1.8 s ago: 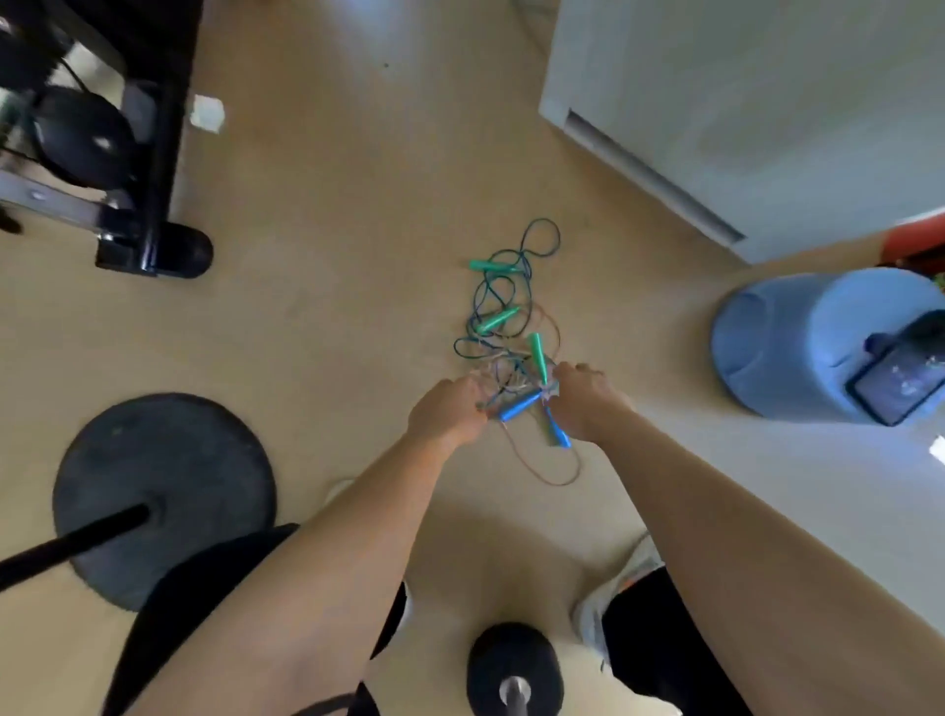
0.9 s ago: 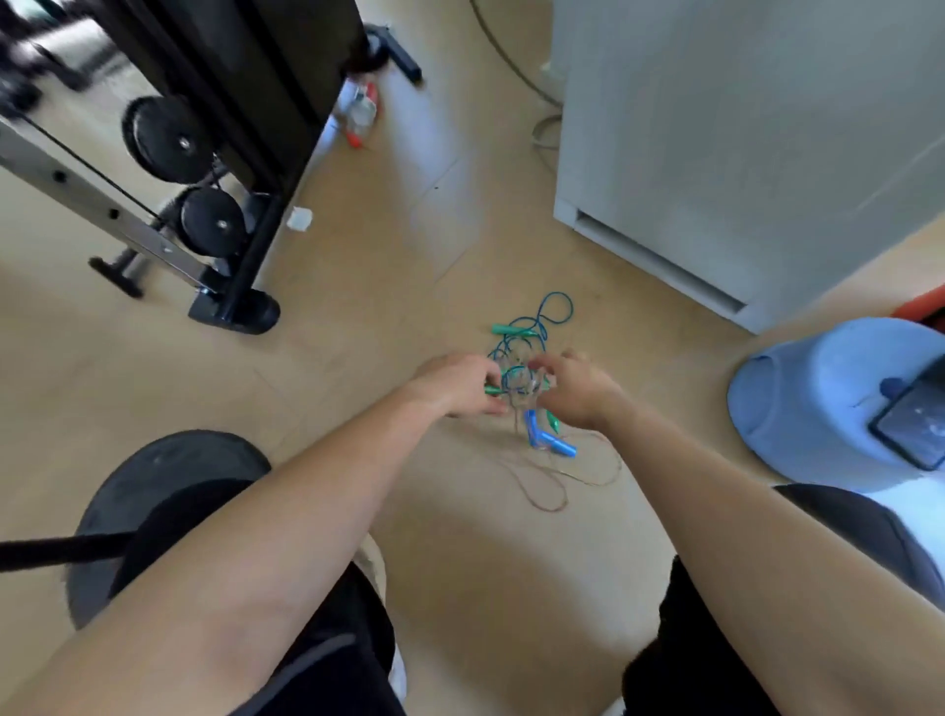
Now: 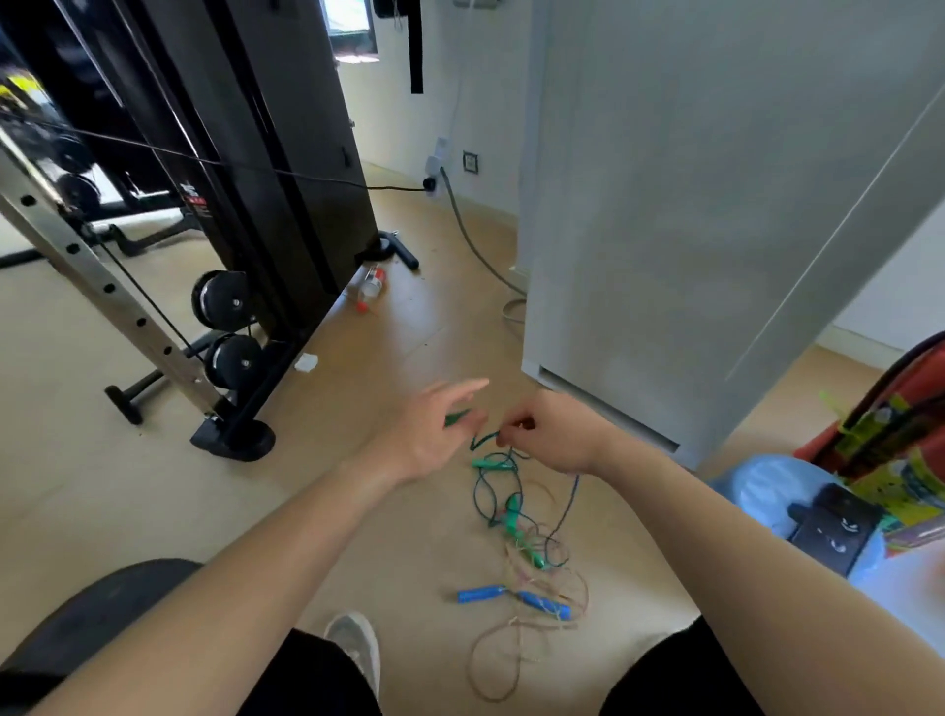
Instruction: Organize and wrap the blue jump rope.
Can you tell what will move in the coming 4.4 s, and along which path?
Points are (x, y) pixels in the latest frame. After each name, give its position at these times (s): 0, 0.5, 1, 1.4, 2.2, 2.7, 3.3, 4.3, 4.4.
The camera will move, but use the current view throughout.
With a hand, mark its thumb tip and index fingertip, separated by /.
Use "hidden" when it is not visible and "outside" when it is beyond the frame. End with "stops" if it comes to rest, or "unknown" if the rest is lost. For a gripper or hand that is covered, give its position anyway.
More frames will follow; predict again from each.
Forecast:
blue jump rope with green handles: (498, 465) (507, 396) (504, 427) (489, 393) (481, 388) (505, 427) (489, 397) (485, 428) (484, 438)
left hand: (486, 407)/(491, 388) (422, 320)/(427, 344) (513, 388)/(517, 402) (420, 347)/(422, 375) (413, 346)/(414, 365) (496, 387)/(505, 383) (420, 366)/(416, 379) (467, 382)/(470, 382) (493, 378)/(500, 396)
right hand: (500, 431)/(503, 451) (567, 401)/(582, 423) (508, 374)/(509, 389) (537, 394)/(543, 414) (528, 372)/(536, 393) (496, 394)/(500, 407) (541, 399)/(565, 422) (509, 375)/(511, 395) (496, 374)/(504, 396)

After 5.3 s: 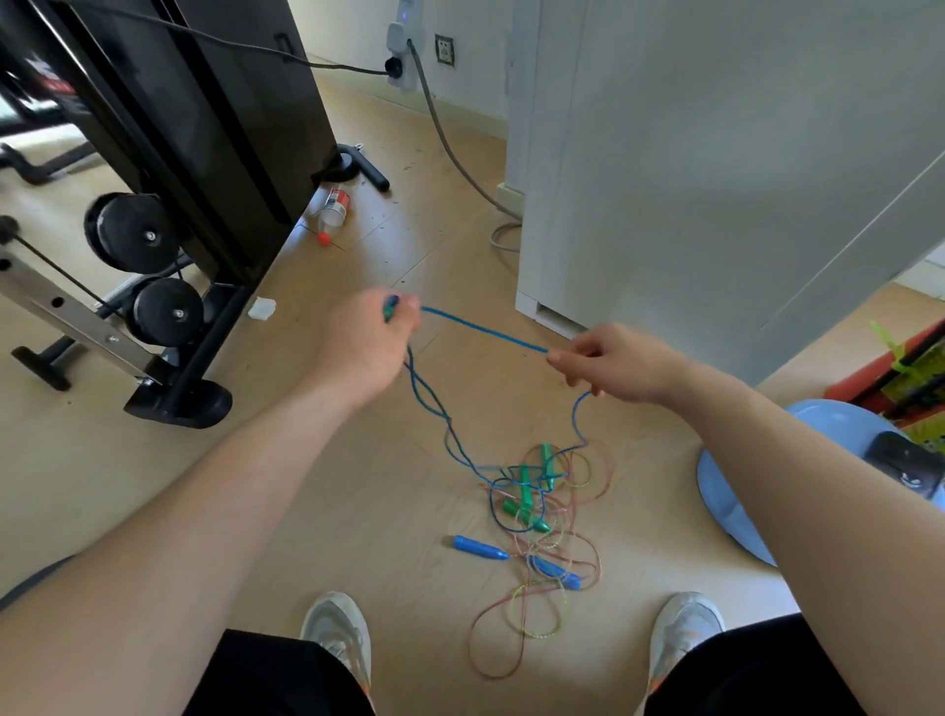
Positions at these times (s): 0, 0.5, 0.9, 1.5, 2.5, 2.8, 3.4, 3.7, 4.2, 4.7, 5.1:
blue jump rope with green handles: (440, 406) (482, 418) (452, 412) (451, 422) (471, 435) (452, 435) (497, 445) (480, 443) (497, 444) stops
left hand: (411, 292)/(416, 326) (490, 338)/(480, 380) (447, 329)/(462, 332) (412, 324)/(420, 338) (444, 312)/(449, 347) (394, 295)/(406, 329) (517, 385)/(520, 404) (480, 363)/(476, 387) (484, 381)/(498, 402) (515, 380)/(520, 397) (529, 405)/(531, 416)
right hand: (545, 356)/(574, 387) (505, 335)/(534, 367) (530, 353)/(544, 380) (548, 361)/(562, 390) (574, 359)/(599, 388) (604, 385)/(623, 408) (526, 385)/(546, 401) (555, 386)/(571, 416) (521, 416)/(517, 411) (502, 413)/(544, 406) (524, 365)/(549, 419)

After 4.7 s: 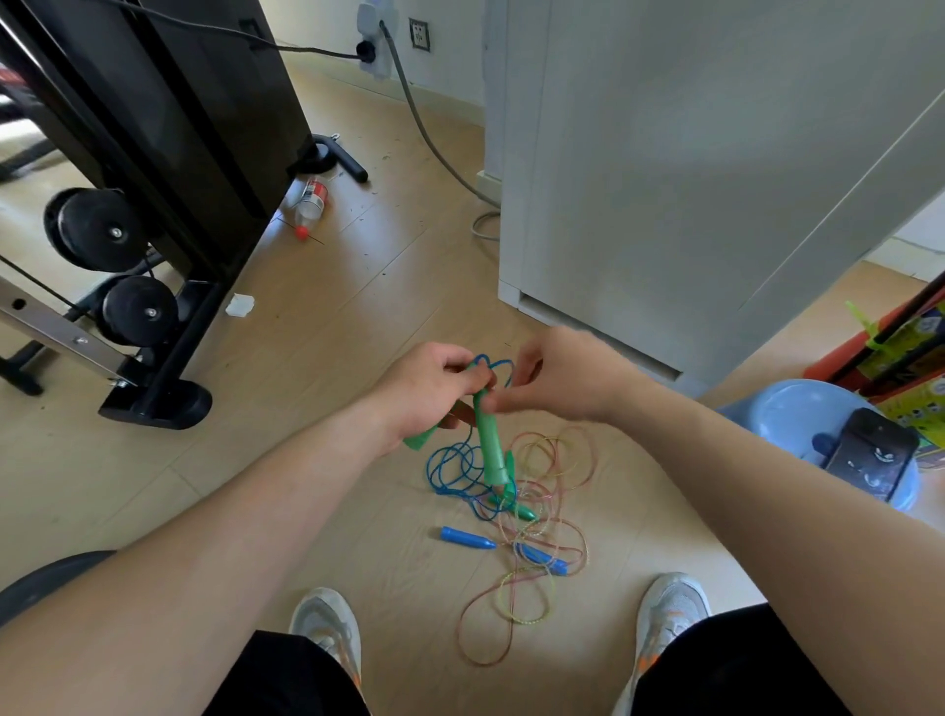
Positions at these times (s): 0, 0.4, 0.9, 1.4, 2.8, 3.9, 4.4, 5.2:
blue jump rope with green handles: (475, 431) (475, 431) (478, 429) (477, 446) (443, 393) (495, 389) (490, 402) (481, 412)
left hand: (491, 369)/(496, 386) (503, 394)/(506, 404) (494, 389)/(515, 408) (506, 411)/(527, 428) (448, 344)/(450, 320) (481, 359)/(493, 321) (467, 393)/(498, 356) (497, 380)/(483, 358)
right hand: (477, 403)/(520, 394) (498, 353)/(525, 407) (507, 353)/(519, 366) (510, 325)/(537, 361) (447, 432)/(422, 399) (456, 390)/(481, 399) (493, 356)/(506, 363) (503, 370)/(507, 383)

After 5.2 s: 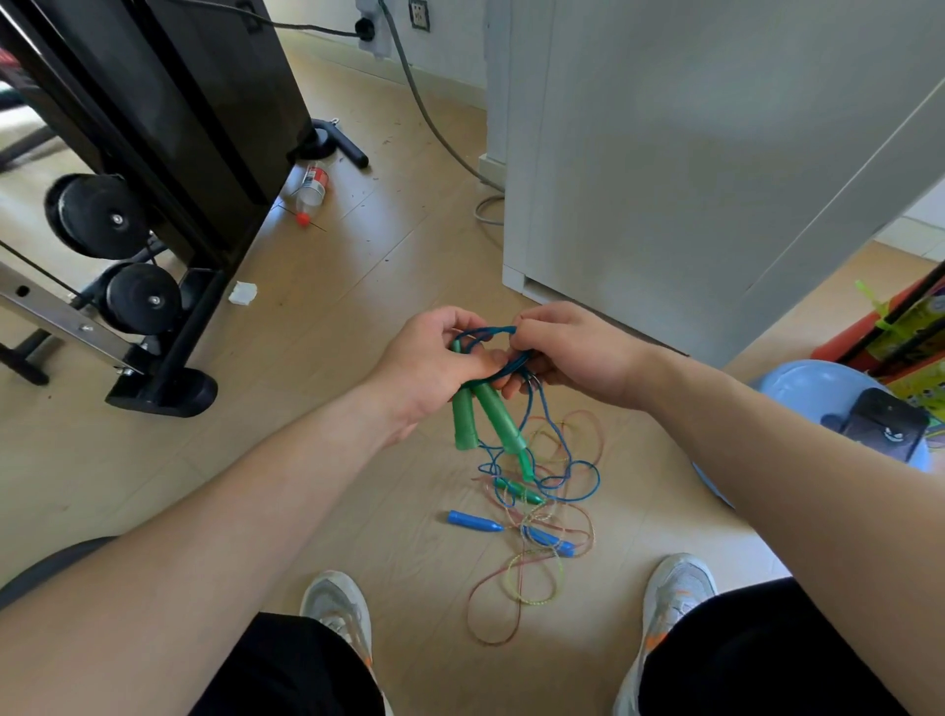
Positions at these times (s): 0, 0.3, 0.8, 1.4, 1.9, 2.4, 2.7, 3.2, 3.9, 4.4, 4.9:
blue jump rope with green handles: (490, 391) (487, 386) (478, 381) (472, 390) (467, 397) (461, 396) (459, 402) (456, 396) (441, 387) stops
left hand: (506, 359)/(492, 337) (494, 358)/(485, 321) (476, 349)/(472, 310) (475, 356)/(487, 326) (476, 375)/(485, 362) (449, 387)/(465, 373) (432, 387)/(457, 374) (470, 383)/(471, 363) (416, 380)/(434, 367) (411, 384)/(429, 367) (402, 393)/(440, 383)
right hand: (512, 349)/(516, 361) (510, 348)/(514, 358) (504, 344)/(483, 346) (484, 348)/(495, 363) (485, 343)/(489, 367) (476, 392)/(518, 384) (513, 388)/(539, 381) (497, 374)/(511, 364) (502, 355)/(504, 354) (546, 364)/(560, 355) (614, 347)/(571, 347)

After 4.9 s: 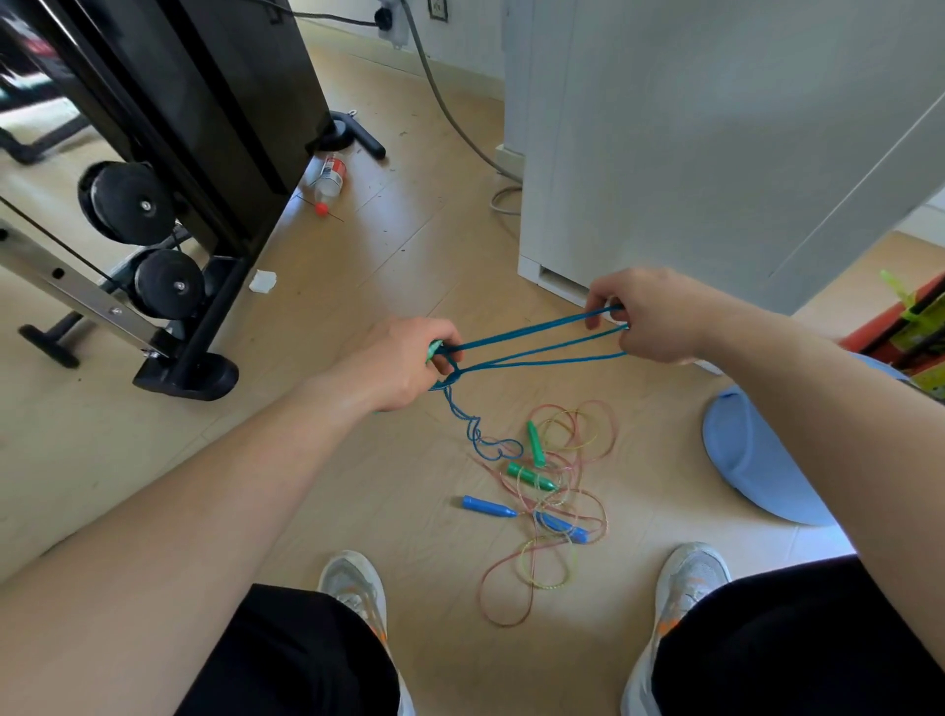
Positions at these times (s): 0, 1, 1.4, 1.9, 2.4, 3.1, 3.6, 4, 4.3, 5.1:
blue jump rope with green handles: (461, 369) (477, 388) (478, 370) (470, 379) (481, 381) (474, 339) (466, 377) (481, 369) (490, 339) (479, 356)
left hand: (423, 371)/(460, 362) (481, 368)/(506, 350) (419, 358)/(455, 348) (455, 358)/(484, 347) (469, 363)/(500, 350) (417, 334)/(448, 323) (469, 342)/(497, 325) (459, 350)/(480, 336) (413, 331)/(443, 315) (476, 326)/(500, 298)
right hand: (634, 328)/(590, 328) (507, 372)/(512, 372) (576, 334)/(578, 349) (579, 393)/(557, 337) (516, 361)/(508, 351) (630, 306)/(617, 305) (492, 381)/(496, 325) (535, 329)/(517, 332) (601, 279)/(583, 282) (535, 357)/(516, 295)

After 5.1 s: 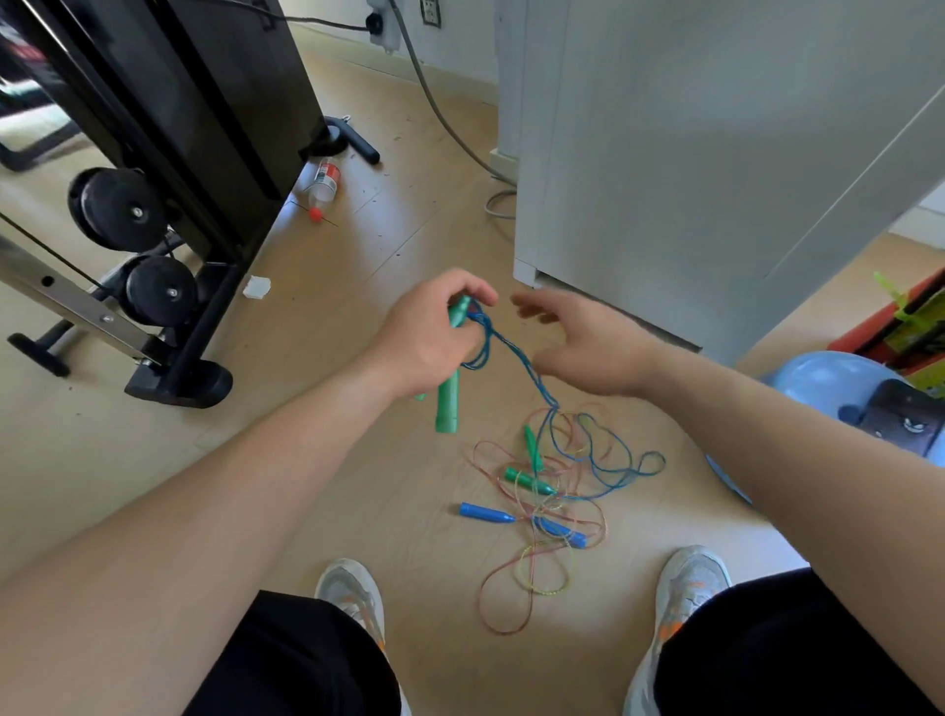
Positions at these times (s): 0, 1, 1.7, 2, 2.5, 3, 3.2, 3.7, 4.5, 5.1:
blue jump rope with green handles: (475, 362) (499, 350) (511, 345) (509, 346) (505, 357) (515, 364) (516, 364) (515, 366) (554, 369) (523, 368)
left hand: (471, 331)/(496, 302) (469, 272)/(466, 296) (477, 285)/(483, 312) (504, 290)/(492, 327) (483, 318)/(480, 328) (489, 335)/(490, 343) (495, 340)/(495, 343) (494, 349)/(488, 347) (529, 355)/(524, 353) (489, 342)/(480, 358)
right hand: (531, 362)/(512, 299) (467, 378)/(481, 364) (489, 377)/(506, 340) (492, 377)/(496, 340) (496, 347)/(511, 350) (500, 405)/(532, 378) (506, 400)/(545, 379) (505, 406)/(533, 374) (583, 269)/(581, 282) (520, 320)/(536, 342)

